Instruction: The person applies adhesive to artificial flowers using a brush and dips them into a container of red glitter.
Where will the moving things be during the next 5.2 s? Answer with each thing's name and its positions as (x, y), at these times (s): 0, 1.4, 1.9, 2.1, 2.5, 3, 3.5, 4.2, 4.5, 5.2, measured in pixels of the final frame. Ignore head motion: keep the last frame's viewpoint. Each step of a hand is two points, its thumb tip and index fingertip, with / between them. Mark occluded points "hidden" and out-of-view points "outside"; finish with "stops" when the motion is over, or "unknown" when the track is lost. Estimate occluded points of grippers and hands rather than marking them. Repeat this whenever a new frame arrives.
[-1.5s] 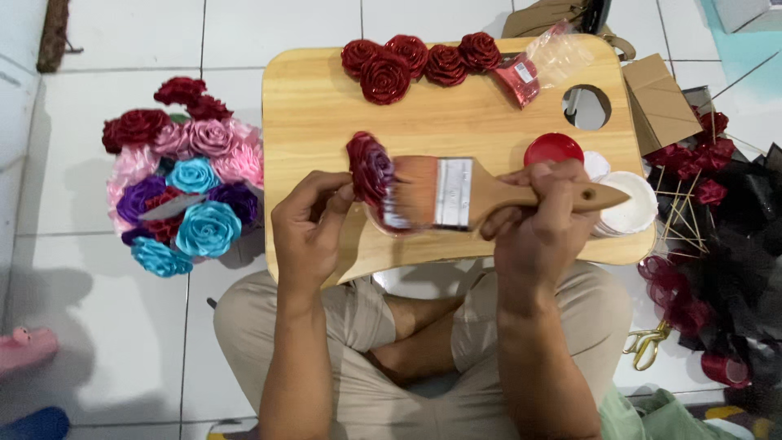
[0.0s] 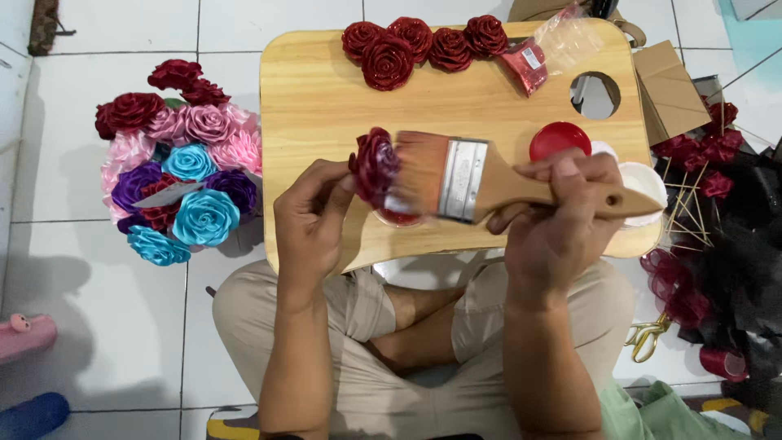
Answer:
wide wooden paintbrush: (495, 183) (534, 172) (537, 166) (519, 177) (500, 176) (525, 163) (507, 169) (522, 168) (531, 160) (503, 179)
dark red satin rose on a skewer: (374, 167) (386, 152) (384, 150) (380, 149) (375, 157) (383, 153) (376, 152) (361, 151) (359, 155) (365, 169)
left hand: (353, 176)/(364, 172) (363, 173)/(367, 165) (363, 173)/(365, 166) (359, 170)/(362, 165) (354, 174)/(359, 170) (360, 173)/(361, 166) (356, 173)/(361, 167) (345, 175)/(347, 167) (346, 176)/(349, 176) (350, 186)/(353, 186)
right hand: (566, 166)/(560, 186) (608, 169)/(595, 184) (616, 173)/(598, 190) (591, 169)/(592, 194) (570, 164)/(564, 181) (600, 170)/(580, 182) (577, 176)/(577, 193) (606, 180)/(590, 196) (614, 171)/(591, 182) (577, 161)/(564, 183)

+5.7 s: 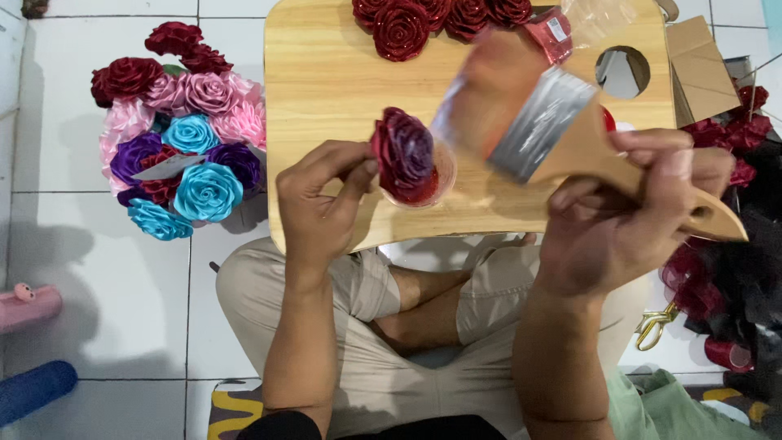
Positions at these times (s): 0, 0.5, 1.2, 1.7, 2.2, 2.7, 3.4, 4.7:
wide wooden paintbrush: (574, 141) (571, 123) (529, 153) (550, 173) (514, 148) (549, 134) (611, 133) (637, 130)
dark red satin rose on a skewer: (403, 150) (411, 154) (382, 138) (374, 129) (365, 128) (370, 138) (417, 169) (484, 153)
left hand: (376, 158)/(378, 156) (383, 163)/(385, 156) (368, 151)/(370, 144) (356, 153)/(360, 142) (350, 150)/(350, 136) (353, 159)/(359, 153) (391, 181)/(391, 182) (459, 204)/(462, 181)
right hand: (682, 155)/(648, 173) (652, 166)/(631, 185) (633, 165)/(587, 186) (643, 190)/(616, 213) (598, 159)/(563, 174) (644, 144)/(601, 158) (621, 139)/(585, 150) (677, 128)/(681, 134)

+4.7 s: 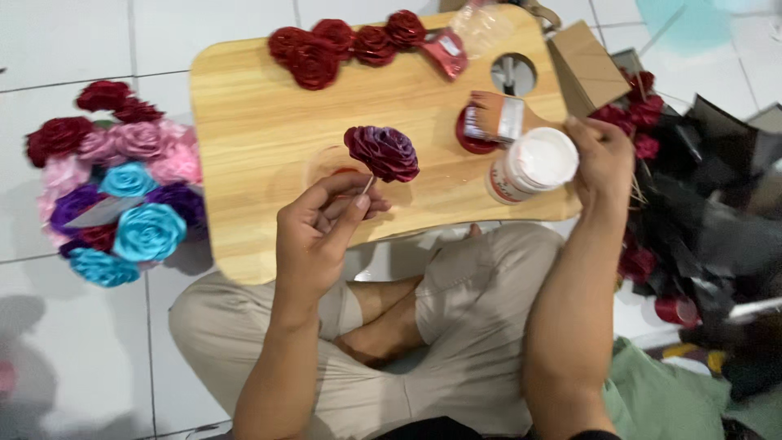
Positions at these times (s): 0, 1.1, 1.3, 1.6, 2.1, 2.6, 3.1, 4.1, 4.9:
wide wooden paintbrush: (525, 121) (354, 135) stops
dark red satin rose on a skewer: (381, 153) (332, 114) (321, 166) (317, 178) (307, 175) (317, 174) (318, 171) (310, 171) (311, 166)
clear plastic cup of red glitter: (338, 172) (325, 187) (343, 183) (342, 176) (335, 169) (339, 170) (338, 167) (334, 167) (326, 164)
left hand: (367, 200)/(369, 180) (316, 213)/(288, 161) (363, 237)/(310, 142) (353, 215)/(310, 132) (345, 209)/(304, 133) (348, 209)/(313, 133) (349, 205)/(308, 129) (342, 201)/(303, 127) (337, 195)/(295, 126)
right hand: (567, 116)/(574, 121) (439, 69)/(423, 83) (410, 106)/(398, 118) (356, 151)/(352, 166) (368, 142)/(360, 152) (369, 146)/(370, 158) (379, 140)/(382, 147) (375, 144)/(378, 154) (381, 129)/(385, 144)

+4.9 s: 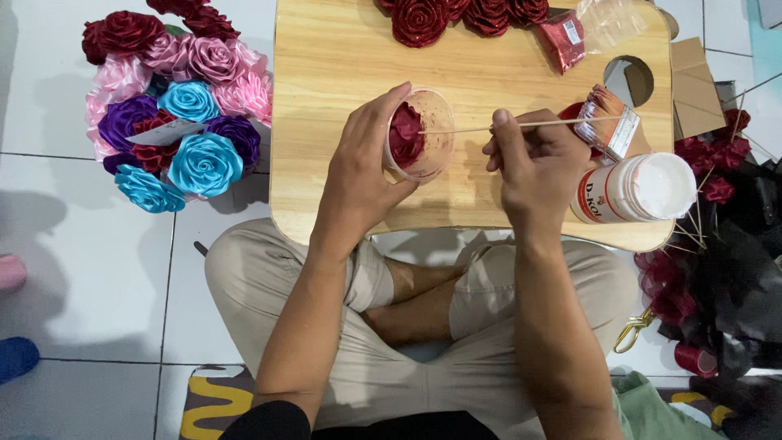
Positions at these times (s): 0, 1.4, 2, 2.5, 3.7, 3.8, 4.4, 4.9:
dark red satin rose on a skewer: (406, 134) (438, 154) (446, 155) (458, 127) (416, 148) (420, 153) (439, 146) (478, 114)
clear plastic cup of red glitter: (418, 134) (446, 149) (456, 154) (433, 140) (427, 137) (433, 145) (447, 146) (437, 146)
left hand: (423, 172)/(407, 86) (460, 187)/(434, 104) (463, 195)/(449, 102) (455, 183)/(408, 86) (455, 181)/(403, 86) (455, 193)/(420, 96) (471, 188)/(431, 97) (466, 195)/(404, 86)
right hand: (499, 110)/(496, 129) (506, 131)/(497, 146) (524, 112)/(506, 131) (536, 109)/(530, 116) (506, 159)/(489, 162) (508, 145)/(486, 150) (508, 143)/(483, 148) (542, 115)/(529, 118)

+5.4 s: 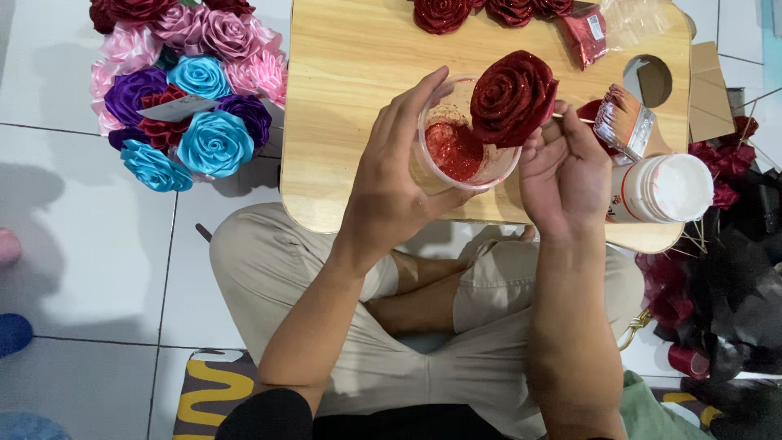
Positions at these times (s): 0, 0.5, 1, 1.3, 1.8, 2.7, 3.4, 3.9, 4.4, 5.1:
dark red satin rose on a skewer: (513, 99) (441, 134) (497, 122) (523, 109) (513, 112) (447, 134) (485, 127) (462, 132) (469, 153) (481, 158)
clear plastic cup of red glitter: (467, 137) (456, 126) (471, 133) (472, 135) (472, 134) (458, 119) (472, 129) (474, 137) (480, 146) (491, 157)
left hand: (490, 184)/(441, 73) (483, 173)/(429, 67) (498, 179)/(451, 74) (492, 189)/(449, 73) (496, 187)/(448, 74) (484, 169)/(428, 67) (493, 180)/(446, 74) (492, 186)/(459, 85) (498, 197)/(468, 92) (505, 200)/(486, 109)
right hand: (569, 113)/(558, 109) (569, 134)/(547, 138) (572, 109)/(562, 114) (574, 107)/(569, 105) (581, 103)/(568, 110) (551, 162)/(537, 170) (645, 102)/(623, 109) (546, 171)/(520, 173) (572, 155)/(546, 162) (577, 134)/(552, 142)

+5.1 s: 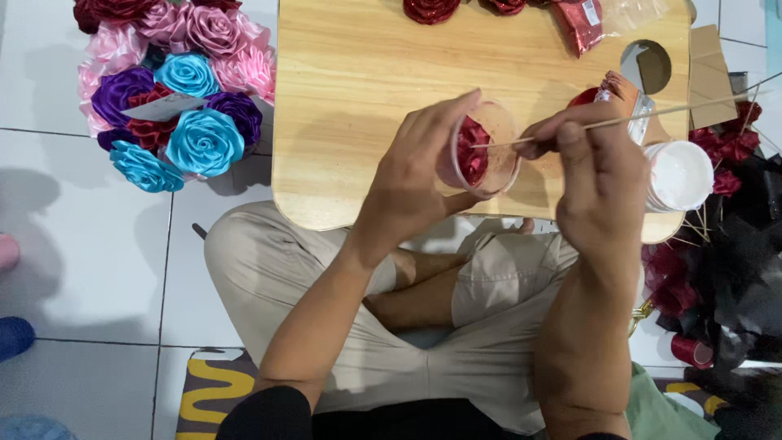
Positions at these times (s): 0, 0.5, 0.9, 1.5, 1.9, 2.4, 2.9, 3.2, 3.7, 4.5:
dark red satin rose on a skewer: (472, 149) (453, 117) (527, 102) (478, 104) (438, 114) (499, 105) (473, 117) (522, 103) (489, 108) (527, 101)
clear plastic cup of red glitter: (483, 148) (454, 117) (460, 126) (457, 120) (460, 117) (461, 119) stops
left hand: (498, 192)/(476, 98) (478, 166)/(426, 55) (484, 183)/(440, 65) (481, 168)/(430, 58) (485, 166)/(433, 60) (486, 170)/(432, 59) (488, 177)/(436, 63) (487, 175)/(433, 59) (482, 174)/(427, 57) (487, 179)/(434, 62)
right hand: (568, 122)/(544, 130) (574, 99)/(560, 100) (582, 103)/(578, 89) (649, 120)/(640, 116) (577, 131)/(562, 126) (626, 102)/(615, 98) (645, 113)/(636, 111) (586, 103)/(580, 88) (598, 100)/(589, 98) (587, 98)/(585, 90)

